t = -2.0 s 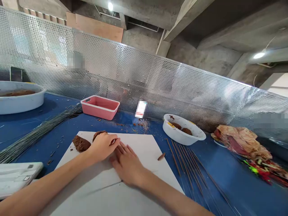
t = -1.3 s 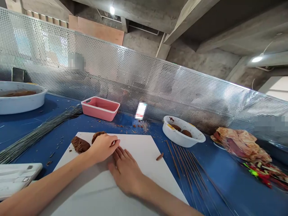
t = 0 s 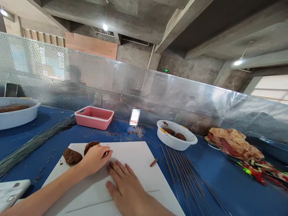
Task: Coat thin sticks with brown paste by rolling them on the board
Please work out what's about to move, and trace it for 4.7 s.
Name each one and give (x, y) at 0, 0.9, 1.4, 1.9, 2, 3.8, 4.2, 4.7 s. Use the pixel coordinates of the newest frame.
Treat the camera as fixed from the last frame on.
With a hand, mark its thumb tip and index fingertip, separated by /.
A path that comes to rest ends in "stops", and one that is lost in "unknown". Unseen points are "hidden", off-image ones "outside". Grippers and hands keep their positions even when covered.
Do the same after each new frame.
thin stick coated with brown paste: (119, 200) (123, 194) (123, 194) (125, 193) (125, 190) (117, 172) stops
left hand: (112, 149)/(105, 159) (113, 156)/(107, 166) (113, 158)/(107, 168) (112, 195)/(115, 191) (115, 189)/(115, 190) (109, 168)/(105, 171) (112, 163)/(104, 166) (110, 153)/(103, 161)
right hand: (107, 185)/(107, 166) (126, 164)/(127, 150) (129, 152)/(127, 154) (136, 146)/(134, 152) (135, 146)/(133, 152) (131, 148)/(128, 151) (126, 153)/(125, 155) (113, 152)/(114, 145)

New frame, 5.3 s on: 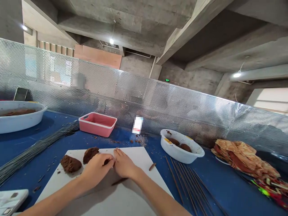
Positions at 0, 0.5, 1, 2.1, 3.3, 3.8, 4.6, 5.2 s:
thin stick coated with brown paste: (118, 182) (118, 192) (119, 204) (115, 209) (117, 204) (117, 196) (116, 211) (119, 210)
right hand: (113, 163)/(114, 150) (113, 176)/(114, 159) (109, 191)/(112, 168) (106, 191)/(110, 169) (109, 179)/(111, 162) (111, 172)/(112, 158) (110, 186)/(113, 167) (112, 183)/(113, 166)

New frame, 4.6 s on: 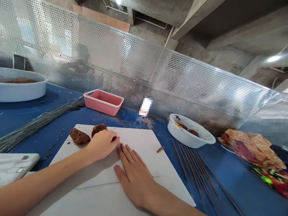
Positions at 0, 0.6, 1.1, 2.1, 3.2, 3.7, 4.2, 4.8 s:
thin stick coated with brown paste: (124, 182) (126, 181) (124, 194) (132, 173) (134, 172) (135, 174) (136, 175) (137, 172)
left hand: (118, 137)/(113, 146) (118, 137)/(115, 147) (119, 139)/(114, 148) (121, 140)/(113, 149) (121, 148)/(130, 144) (122, 148)/(130, 142) stops
right hand: (118, 161)/(120, 144) (119, 158)/(120, 143) (121, 173)/(121, 153) (127, 148)/(128, 137) (131, 146)/(133, 136) (133, 145)/(133, 136) (133, 144)/(134, 135) (135, 145)/(136, 136)

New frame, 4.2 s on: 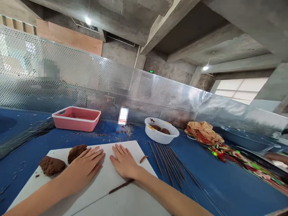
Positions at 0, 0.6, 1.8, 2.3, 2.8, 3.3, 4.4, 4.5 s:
thin stick coated with brown paste: (116, 188) (116, 185) (119, 192) (120, 189) (122, 185) stops
short roll of brown paste: (144, 159) (144, 159) (144, 159) (144, 159) (143, 156) (142, 149) (117, 151) (117, 151)
left hand: (100, 164)/(106, 155) (101, 165)/(107, 156) (101, 164)/(106, 156) (101, 164)/(107, 157) (107, 181)/(107, 191) (107, 177)/(106, 185) (106, 180)/(104, 189) (106, 180)/(104, 189)
right hand: (111, 157)/(113, 148) (113, 158)/(115, 148) (116, 157)/(119, 149) (118, 155)/(121, 147) (141, 148)/(138, 149) (139, 149)/(137, 151) (128, 161)/(123, 160) (126, 169)/(122, 168)

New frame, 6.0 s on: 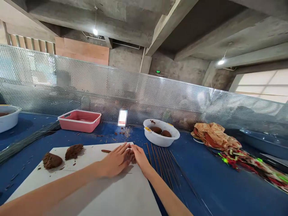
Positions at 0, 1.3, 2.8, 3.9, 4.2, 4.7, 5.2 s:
thin stick coated with brown paste: hidden hidden (109, 185) (103, 190) (105, 184) (100, 195) (106, 185)
left hand: (128, 160)/(133, 149) (132, 170)/(138, 163) (129, 172)/(135, 160) (119, 182)/(127, 166) (124, 174)/(130, 159) (114, 185)/(123, 168) (127, 172)/(131, 156)
right hand: (129, 143)/(127, 148) (137, 138)/(133, 145) (136, 139)/(132, 146) (134, 140)/(129, 147) (134, 140)/(129, 147) (132, 142)/(127, 150) (132, 142)/(128, 149)

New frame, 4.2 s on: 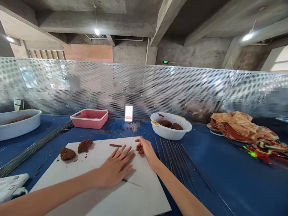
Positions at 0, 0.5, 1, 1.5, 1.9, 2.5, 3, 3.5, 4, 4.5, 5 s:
thin stick coated with brown paste: (113, 176) (109, 185) (115, 177) (110, 178) (109, 178) (112, 180) (108, 185) (108, 186) (114, 182) (109, 185) (109, 189)
left hand: (130, 167)/(136, 153) (121, 177)/(130, 162) (134, 165)/(137, 150) (136, 175)/(142, 158) (144, 172)/(146, 156) (142, 162)/(145, 152) (141, 181)/(147, 165) (135, 180)/(141, 163) (139, 165)/(142, 152) (138, 180)/(145, 163) (133, 186)/(143, 168)
right hand: (139, 134)/(135, 142) (137, 136)/(133, 144) (137, 136)/(134, 144) (139, 135)/(135, 143) (146, 134)/(140, 141) unknown

